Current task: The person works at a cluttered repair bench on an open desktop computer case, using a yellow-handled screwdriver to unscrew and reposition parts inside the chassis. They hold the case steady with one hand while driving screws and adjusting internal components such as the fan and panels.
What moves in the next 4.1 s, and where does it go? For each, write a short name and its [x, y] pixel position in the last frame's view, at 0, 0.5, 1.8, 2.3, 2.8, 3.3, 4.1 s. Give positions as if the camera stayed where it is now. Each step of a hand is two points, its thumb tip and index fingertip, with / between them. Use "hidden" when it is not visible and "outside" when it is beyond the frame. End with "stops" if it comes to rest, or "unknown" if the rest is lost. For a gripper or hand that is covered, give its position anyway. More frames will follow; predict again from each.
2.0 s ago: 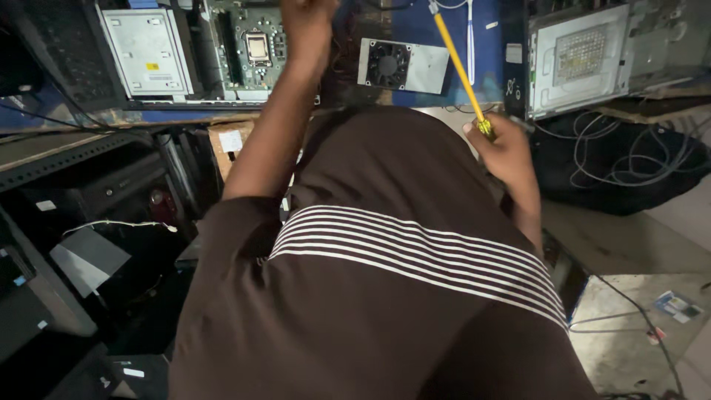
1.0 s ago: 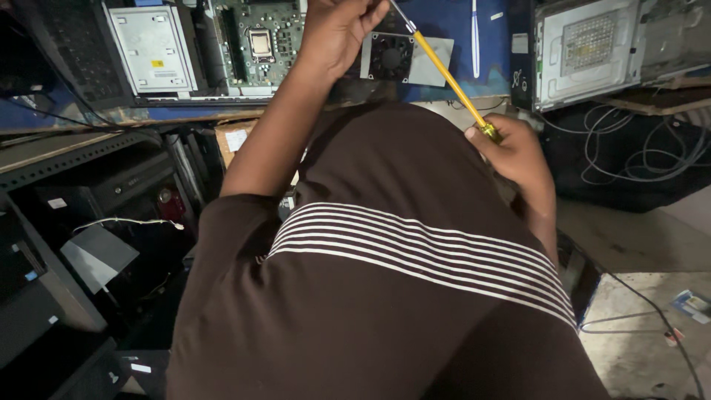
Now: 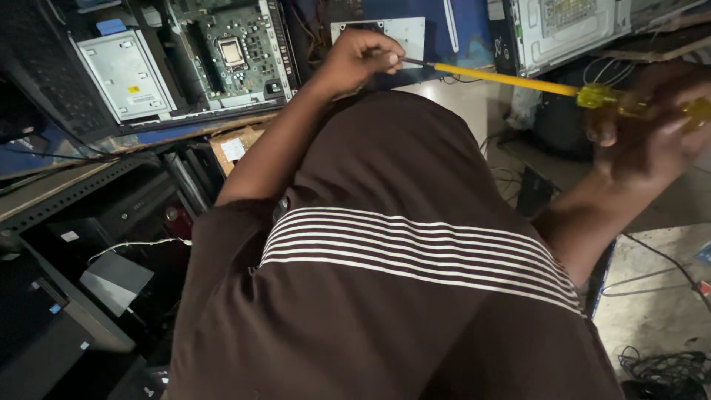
long yellow-handled screwdriver: [544, 87] [539, 77] [534, 64] [530, 67] [512, 74] [484, 60] [468, 36]
left hand: [394, 56]/[399, 53] [378, 36]/[387, 31] [371, 36]/[376, 25] [381, 47]/[384, 39] [394, 57]/[394, 50] [401, 51]/[402, 43] [410, 36]/[415, 31]
right hand: [681, 121]/[662, 104] [683, 116]/[664, 102] [699, 92]/[662, 76] [673, 86]/[637, 82] [578, 80]/[575, 68] [508, 59]/[513, 62] [472, 39]/[484, 39]

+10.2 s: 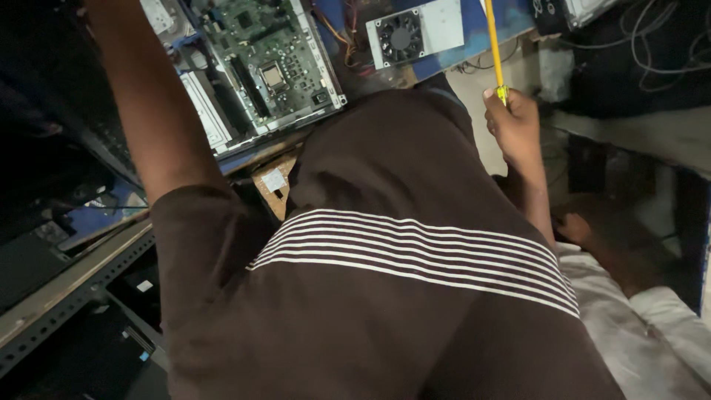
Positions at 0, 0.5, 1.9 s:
long yellow-handled screwdriver: [494, 47] [458, 53] [403, 33]
right hand: [488, 93]/[491, 112] [468, 106]/[475, 125] [450, 90]/[478, 105]

